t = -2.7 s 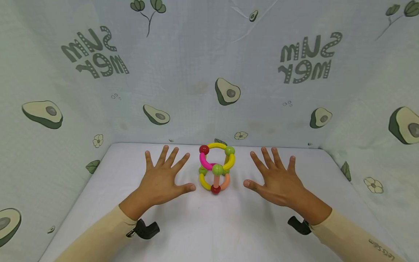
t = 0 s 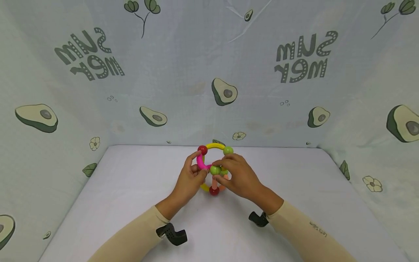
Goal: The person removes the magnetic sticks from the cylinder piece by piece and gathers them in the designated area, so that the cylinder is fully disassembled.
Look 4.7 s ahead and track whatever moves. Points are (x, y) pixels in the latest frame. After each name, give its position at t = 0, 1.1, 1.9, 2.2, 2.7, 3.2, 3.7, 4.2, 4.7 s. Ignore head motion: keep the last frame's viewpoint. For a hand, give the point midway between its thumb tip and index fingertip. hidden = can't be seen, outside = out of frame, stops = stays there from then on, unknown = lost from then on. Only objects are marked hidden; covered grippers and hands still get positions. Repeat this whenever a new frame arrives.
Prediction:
pink curved magnetic stick: (201, 163) (197, 163) (197, 163) (197, 163) (197, 163) (196, 163) (198, 168) (201, 171) (205, 174)
red magnetic ball: (202, 150) (202, 150) (202, 150) (202, 150) (202, 150) (202, 150) (200, 154) (199, 157) (199, 161)
lime green straight magnetic stick: hidden (202, 163) (202, 163) (202, 163) (202, 163) (202, 164) (201, 168) (200, 171) (199, 174)
yellow curved magnetic stick: (215, 146) (215, 146) (215, 146) (215, 146) (215, 146) (215, 145) (211, 146) (209, 148) (205, 149)
left hand: (212, 162) (203, 169) (200, 174) (202, 176) (206, 176) (206, 177) (206, 180) (205, 185) (205, 188)
right hand: (221, 174) (221, 174) (244, 176) (240, 185) (232, 189) unknown

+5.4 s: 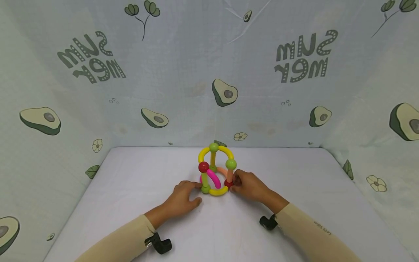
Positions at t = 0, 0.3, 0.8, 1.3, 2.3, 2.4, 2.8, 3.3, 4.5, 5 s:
pink curved magnetic stick: (215, 178) (217, 177) (223, 175) (228, 172) (230, 172) (230, 172) (230, 180) (229, 182) (250, 180) (260, 182)
red magnetic ball: (204, 167) (205, 169) (209, 170) (214, 171) stops
lime green straight magnetic stick: (205, 179) (207, 181) (210, 182) (215, 183) stops
yellow curved magnetic stick: (202, 153) (202, 154) (200, 157) (202, 161) stops
left hand: (208, 194) (210, 196) (214, 199) (219, 200) (225, 175) stops
right hand: (240, 187) (241, 185) (240, 181) (239, 178) (237, 174) (237, 176) (235, 184) (233, 187) (256, 184) (266, 185)

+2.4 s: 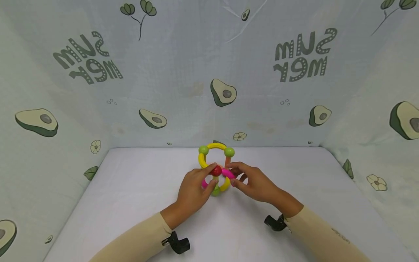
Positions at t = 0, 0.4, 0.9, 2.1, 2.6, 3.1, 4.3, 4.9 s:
pink curved magnetic stick: (229, 173) (229, 181) (227, 183) (249, 180) (259, 182) (264, 186) (272, 186) (272, 186)
left hand: (225, 175) (227, 173) (227, 173) (225, 173) (225, 173) (224, 174) (221, 172) (215, 167)
right hand: (236, 177) (234, 184) (232, 187) (255, 185) (265, 186) (271, 190) (275, 185) (250, 174)

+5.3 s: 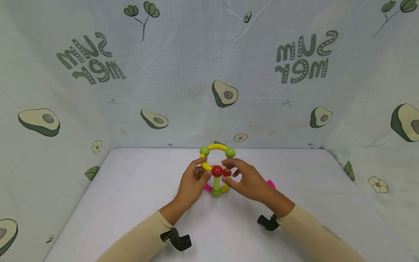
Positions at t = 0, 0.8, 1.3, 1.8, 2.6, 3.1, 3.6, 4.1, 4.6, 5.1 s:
red magnetic ball: (217, 171) (217, 171) (217, 171) (217, 171) (217, 171) (217, 171) (217, 171) (218, 172) (220, 170) (232, 170)
left hand: (217, 166) (218, 166) (217, 166) (211, 165) (204, 169) (220, 185) (226, 182) stops

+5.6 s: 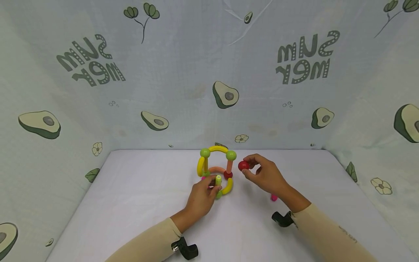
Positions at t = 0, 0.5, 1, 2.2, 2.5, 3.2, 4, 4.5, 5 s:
red magnetic ball: (244, 166) (244, 160) (244, 156) stops
left hand: (228, 185) (229, 185) (229, 185) (228, 185) (228, 185) (229, 185) (225, 187) (225, 193) (225, 193)
right hand: (252, 168) (253, 162) (254, 157) (254, 155) (254, 156) (257, 154) (244, 175) (228, 190) (225, 192)

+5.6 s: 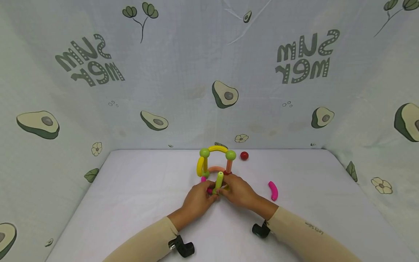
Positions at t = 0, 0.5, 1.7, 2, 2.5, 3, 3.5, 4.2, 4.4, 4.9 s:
lime green straight magnetic stick: (219, 181) (219, 181) (223, 183) (231, 182) (248, 177) (261, 177) (273, 176) (286, 178) (290, 180) (294, 184)
right hand: (225, 191) (225, 190) (237, 188) (245, 185) (262, 180) (276, 179) (288, 179) (301, 180) (305, 182) (310, 185)

